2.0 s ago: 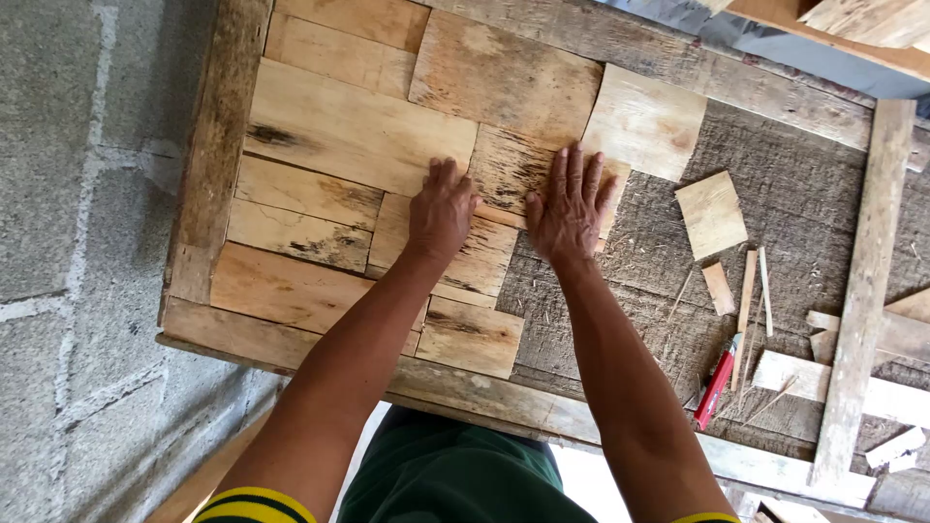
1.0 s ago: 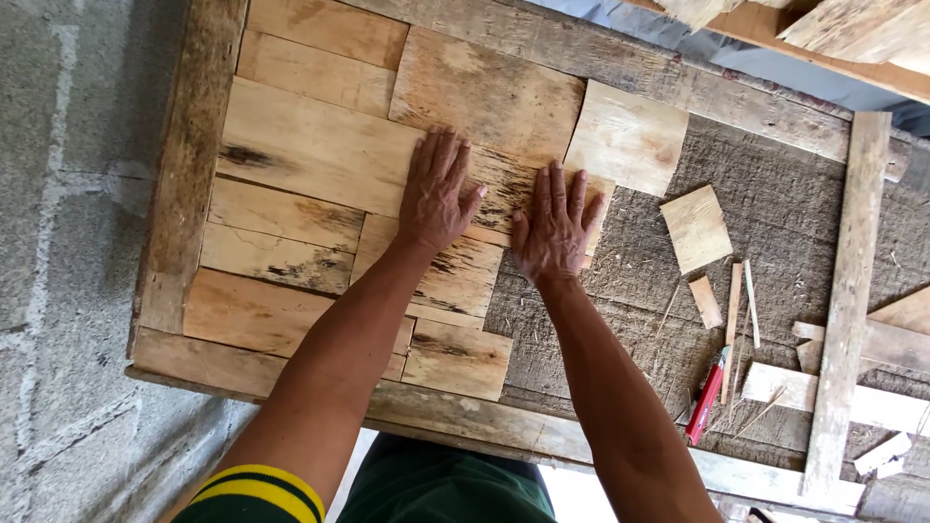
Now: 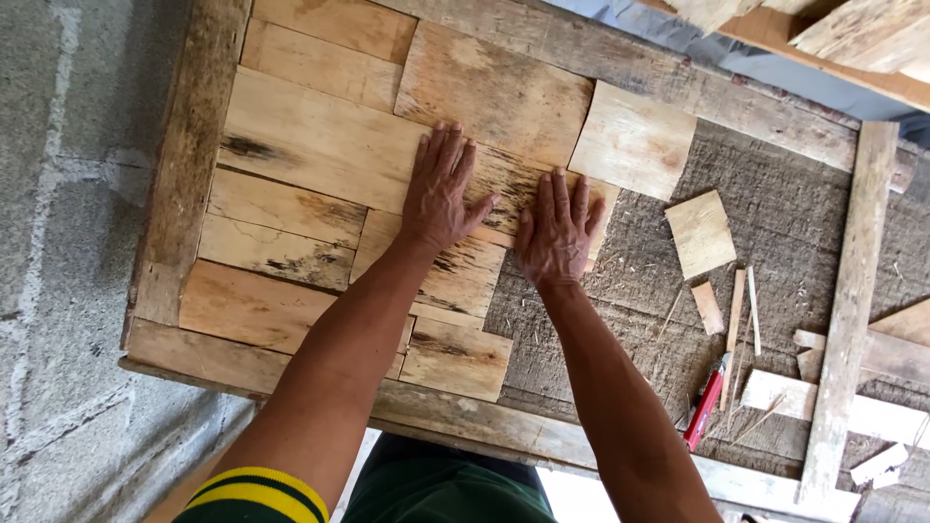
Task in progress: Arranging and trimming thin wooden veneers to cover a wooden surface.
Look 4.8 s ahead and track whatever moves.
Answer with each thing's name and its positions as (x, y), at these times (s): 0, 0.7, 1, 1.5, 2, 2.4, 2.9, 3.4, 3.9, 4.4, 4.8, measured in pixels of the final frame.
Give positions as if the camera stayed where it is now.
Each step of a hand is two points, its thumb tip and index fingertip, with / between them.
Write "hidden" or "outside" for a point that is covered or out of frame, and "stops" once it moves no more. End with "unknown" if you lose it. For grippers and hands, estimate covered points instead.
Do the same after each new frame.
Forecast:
left hand: (497, 195)/(468, 136) (495, 187)/(466, 128) (490, 187)/(461, 132) (486, 180)/(458, 128) (483, 178)/(457, 126) (480, 178)/(456, 126) (477, 177)/(461, 130) (479, 178)/(463, 127) (477, 170)/(460, 123) (475, 170)/(458, 126) (479, 171)/(454, 119)
right hand: (528, 211)/(547, 173) (526, 197)/(560, 156) (500, 109)/(539, 63) (494, 99)/(527, 53) (495, 98)/(526, 50) (510, 111)/(543, 65) (517, 183)/(545, 141) (552, 197)/(593, 164) (533, 122)/(581, 81) (535, 118)/(579, 74) (519, 108)/(568, 65)

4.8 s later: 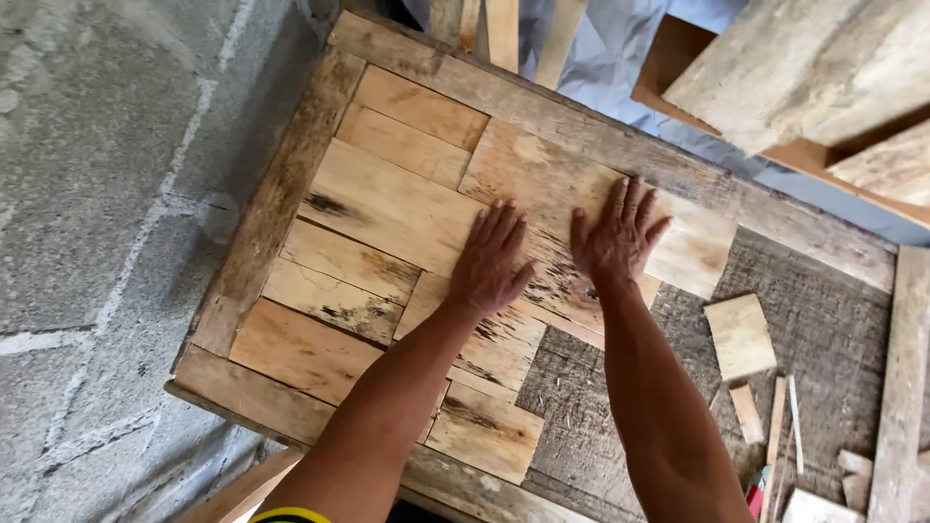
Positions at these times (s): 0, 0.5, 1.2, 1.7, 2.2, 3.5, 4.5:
left hand: (538, 260)/(520, 212) (521, 220)/(493, 170) (510, 209)/(482, 164) (504, 215)/(473, 171) (442, 283)/(428, 250) (435, 361)/(406, 318) (328, 365)/(265, 353)
right hand: (579, 209)/(625, 177) (577, 207)/(626, 176) (585, 204)/(631, 176) (599, 317)/(641, 281) (527, 399)/(555, 351) (517, 422)/(558, 383) (510, 470)/(554, 434)

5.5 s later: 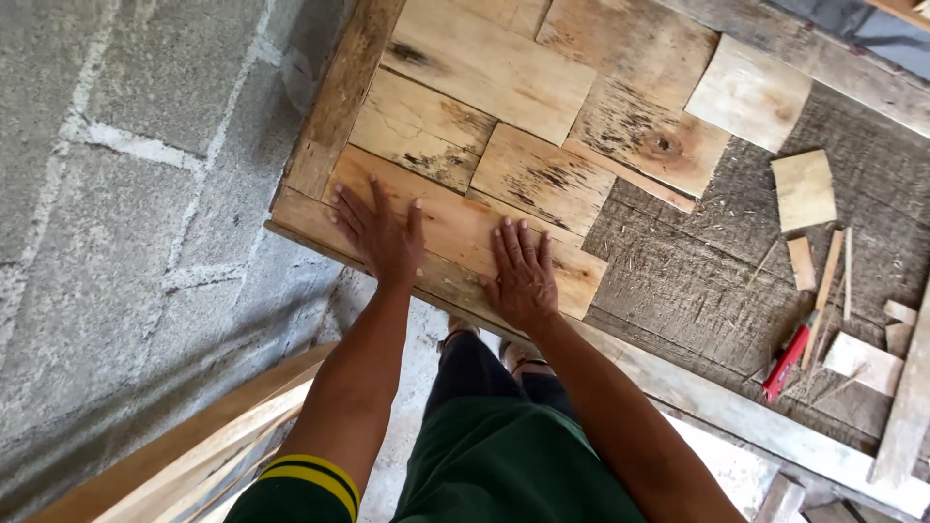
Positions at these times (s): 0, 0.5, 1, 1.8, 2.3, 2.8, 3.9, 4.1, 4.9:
left hand: (420, 196)/(369, 172) (427, 199)/(388, 168) (455, 208)/(436, 162) (454, 208)/(435, 164) stops
right hand: (481, 275)/(498, 227) (553, 265)/(574, 226) (519, 237)/(552, 201) (461, 184)/(474, 148) (461, 184)/(474, 143) (459, 187)/(471, 147) (454, 141)/(465, 106) (453, 141)/(471, 115) (445, 142)/(471, 114)

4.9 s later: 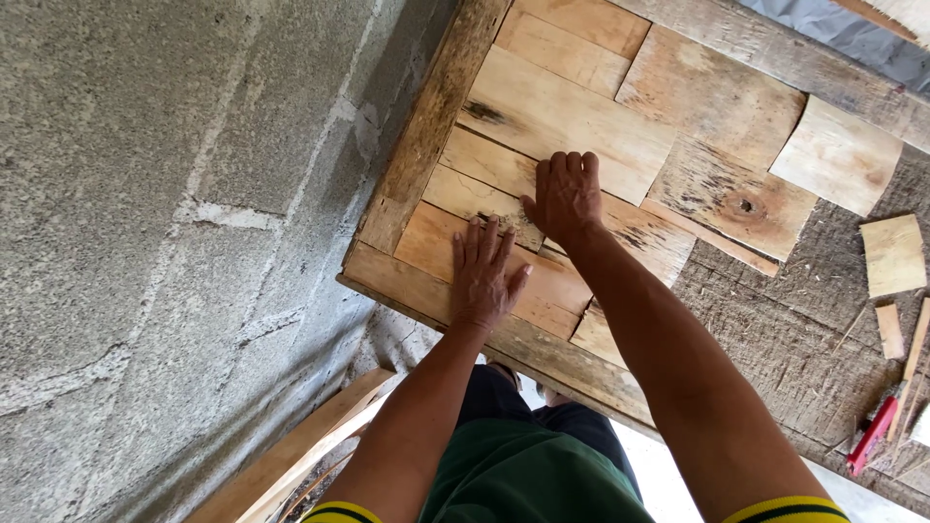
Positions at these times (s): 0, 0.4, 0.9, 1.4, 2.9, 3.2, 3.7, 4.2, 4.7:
left hand: (528, 266)/(508, 223) (529, 266)/(509, 222) (529, 265)/(511, 222) (530, 266)/(513, 222) (524, 271)/(547, 252) stops
right hand: (524, 199)/(553, 173) (528, 202)/(556, 173) (531, 202)/(557, 175) (576, 193)/(573, 171) (631, 294)/(638, 291) (626, 291)/(639, 288) (626, 292)/(635, 292) (616, 287)/(629, 283) (620, 288)/(630, 286)

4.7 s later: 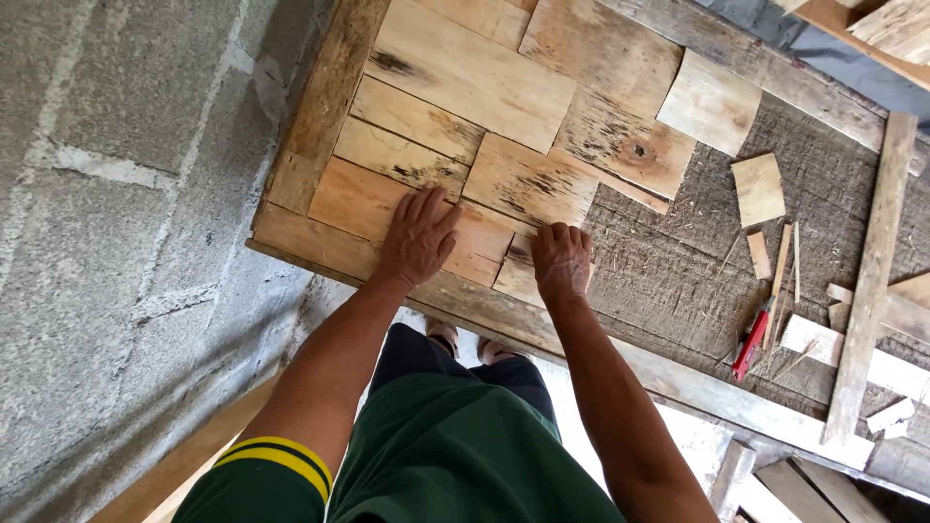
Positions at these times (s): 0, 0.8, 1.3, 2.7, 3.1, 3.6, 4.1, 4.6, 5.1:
right hand: (534, 238)/(543, 235) (532, 238)/(541, 231) (518, 230)/(523, 226) (517, 228)/(528, 229) (517, 229)/(526, 228) (522, 227)/(526, 226) (563, 249)/(570, 244) (521, 234)/(531, 223) (521, 231)/(531, 226)

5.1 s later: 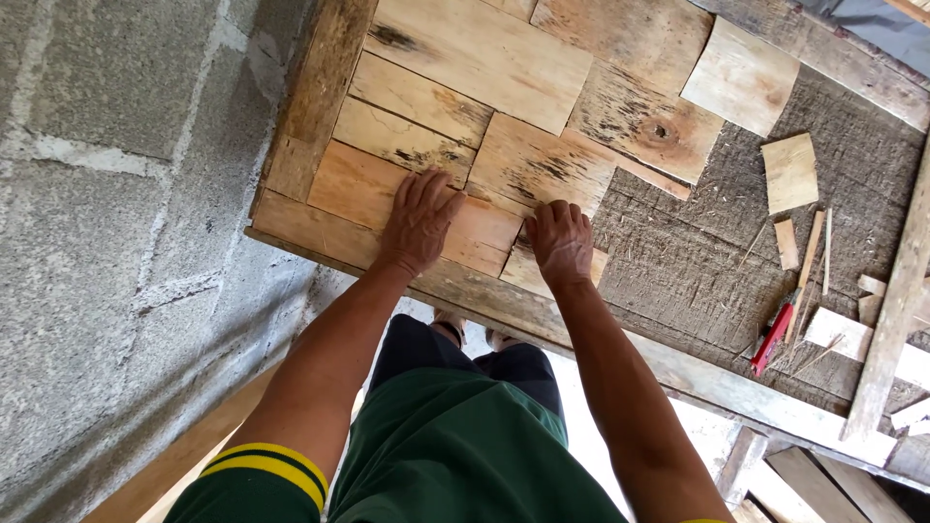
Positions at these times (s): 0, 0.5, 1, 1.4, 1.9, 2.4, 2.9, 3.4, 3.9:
left hand: (444, 215)/(464, 191) (457, 216)/(465, 190) (457, 217)/(470, 188) (458, 216)/(470, 186) (466, 221)/(458, 192) (480, 210)/(478, 185) (581, 189)/(567, 129) stops
right hand: (528, 219)/(539, 214) (530, 217)/(538, 216) (492, 249)/(518, 208) (492, 253)/(521, 211) (574, 335)/(614, 311) (645, 304)/(684, 290) (646, 240)/(683, 211) (648, 231)/(678, 204) (649, 231)/(681, 202)

